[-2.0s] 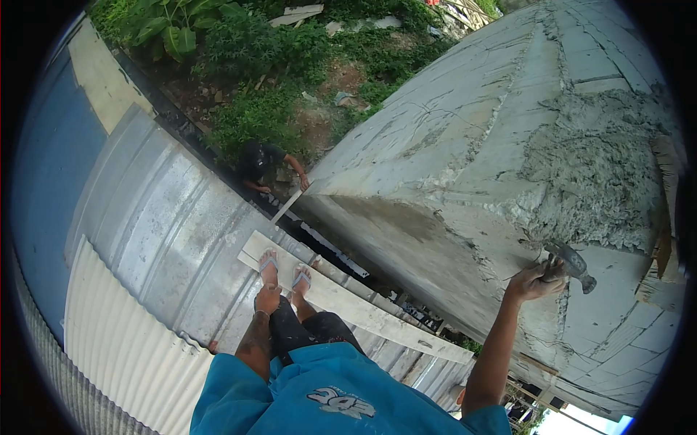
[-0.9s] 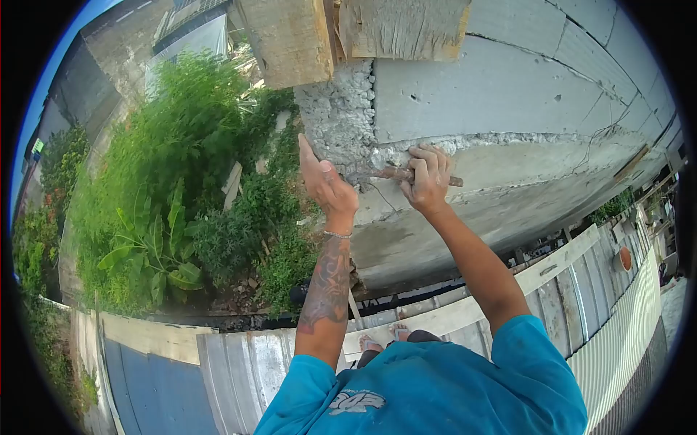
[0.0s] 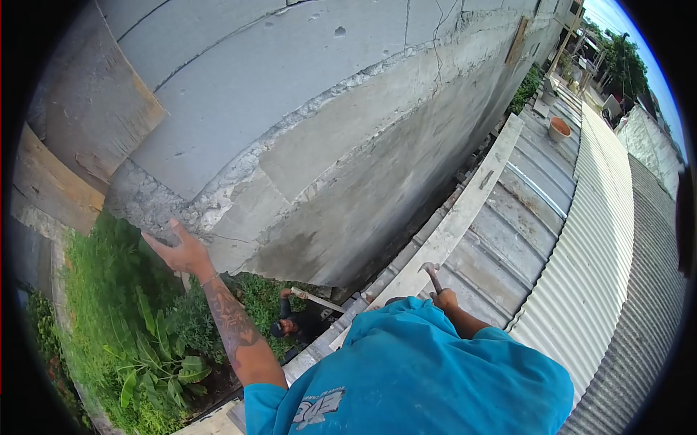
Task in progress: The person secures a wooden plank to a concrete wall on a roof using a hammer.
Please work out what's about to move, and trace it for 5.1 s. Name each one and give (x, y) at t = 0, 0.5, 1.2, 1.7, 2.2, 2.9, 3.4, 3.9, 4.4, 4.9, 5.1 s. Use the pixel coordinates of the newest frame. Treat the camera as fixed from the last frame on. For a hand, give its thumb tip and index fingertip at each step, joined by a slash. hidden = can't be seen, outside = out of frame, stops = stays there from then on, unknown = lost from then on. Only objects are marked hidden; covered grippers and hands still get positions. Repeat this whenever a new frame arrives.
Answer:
claw hammer: (436, 283) (448, 277) (439, 287) (442, 280) (432, 286) (378, 245) (351, 252) (378, 303) (357, 298) (344, 291) (344, 290)
long pale wooden plank: (319, 300) (319, 300) (319, 300) (319, 300) (319, 300) (319, 300) (319, 300) (319, 300) (319, 300) (319, 300) (335, 301)
right hand: (430, 294)/(440, 298) (443, 289)/(451, 289) (439, 298)/(446, 296) (439, 293)/(449, 291) (441, 296)/(452, 293) (371, 253)/(384, 254) (351, 263)/(360, 261) (377, 310)/(381, 309) (358, 304)/(359, 303) (348, 299)/(349, 296) (348, 301)/(349, 296)

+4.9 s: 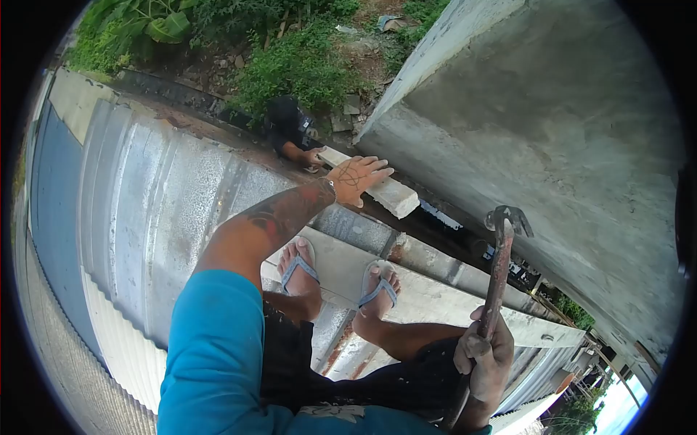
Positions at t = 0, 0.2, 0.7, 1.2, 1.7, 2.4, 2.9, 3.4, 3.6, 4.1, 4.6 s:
claw hammer: (493, 299) (506, 310) (513, 299) (375, 182) (363, 176) (346, 167) (337, 167) hidden hidden hidden hidden
long pale wooden plank: (376, 185) (373, 185) (349, 134) (331, 139) (330, 176) (341, 111) stops
left hand: (362, 199)/(391, 170) (382, 207)/(399, 181) (342, 146)/(348, 117) (328, 152)/(331, 119) (316, 192)/(329, 158) (306, 215)/(309, 190) (286, 231)/(285, 212) (285, 213)/(286, 190) (285, 164)/(282, 141) unknown
right hand: (474, 335)/(473, 317) (479, 352)/(481, 327) (503, 328)/(497, 301) (365, 180)/(367, 184) (353, 176)/(357, 180) (340, 172)/(343, 173) (333, 173)/(331, 173) (333, 134)/(333, 142) (308, 57)/(303, 67) unknown

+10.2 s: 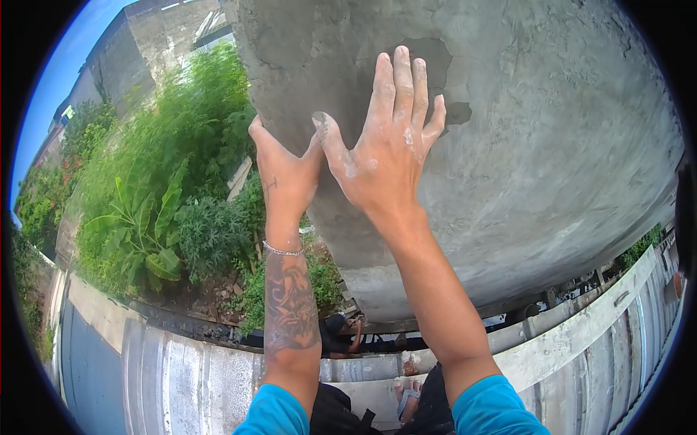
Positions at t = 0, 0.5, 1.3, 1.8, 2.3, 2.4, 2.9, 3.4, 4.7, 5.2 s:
left hand: (326, 131)/(262, 114) (324, 132)/(269, 115) (325, 124)/(272, 109) (328, 125)/(276, 109) (332, 127)/(272, 111) (351, 133)/(261, 115) (365, 133)/(253, 121) (404, 158)/(317, 115) (337, 183)/(292, 159) (337, 180)/(295, 156)
right hand: (326, 119)/(387, 62) (325, 110)/(399, 51) (334, 129)/(417, 88) (360, 128)/(429, 92) (419, 142)/(475, 120) (421, 142)/(485, 121) (416, 146)/(483, 121) (418, 152)/(479, 124) (425, 150)/(481, 127) (415, 183)/(482, 166)

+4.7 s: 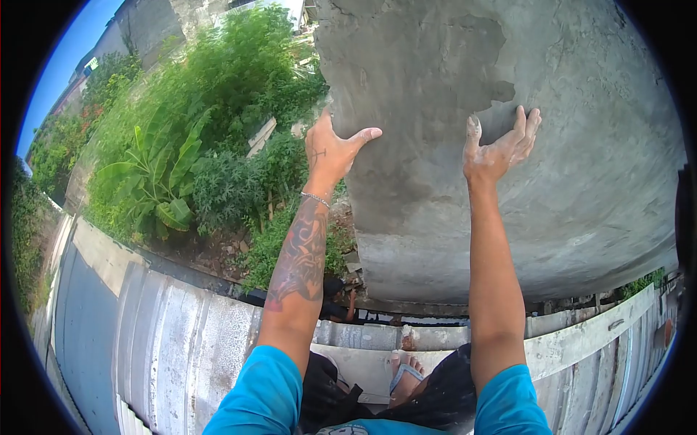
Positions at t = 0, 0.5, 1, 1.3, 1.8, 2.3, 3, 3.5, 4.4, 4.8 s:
left hand: (381, 134)/(337, 106) (381, 131)/(341, 105) (396, 79)/(311, 53) (414, 99)/(313, 55) (419, 103)/(316, 55) (468, 114)/(389, 53) (476, 134)/(434, 72) (468, 145)/(437, 79) (476, 152)/(465, 94) (474, 152)/(463, 97)
right hand: (469, 117)/(523, 109) (452, 151)/(516, 147) (504, 195)/(528, 204) (519, 205)/(505, 216) (514, 198)/(499, 219) (523, 213)/(520, 230) (511, 101)/(563, 109) (545, 44)/(604, 46) (484, 89)/(561, 87) (482, 101)/(559, 97)

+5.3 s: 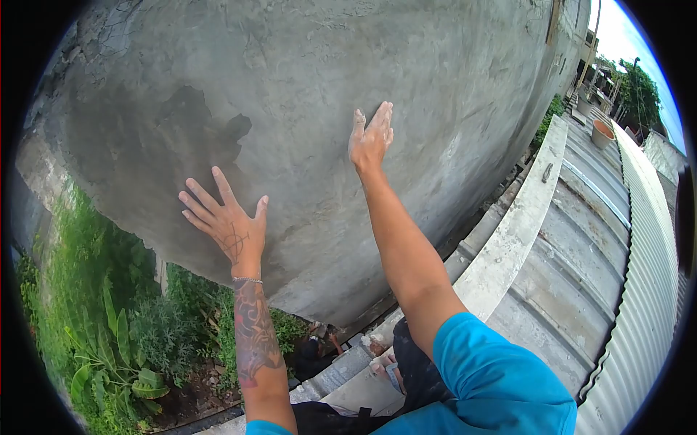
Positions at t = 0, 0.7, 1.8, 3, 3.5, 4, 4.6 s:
left hand: (264, 196)/(214, 167) (261, 196)/(216, 166) (154, 204)/(117, 216) (127, 226)/(121, 223) unknown
right hand: (356, 111)/(389, 104) (371, 150)/(393, 155) (367, 201)/(371, 204) (397, 190)/(405, 195) unknown

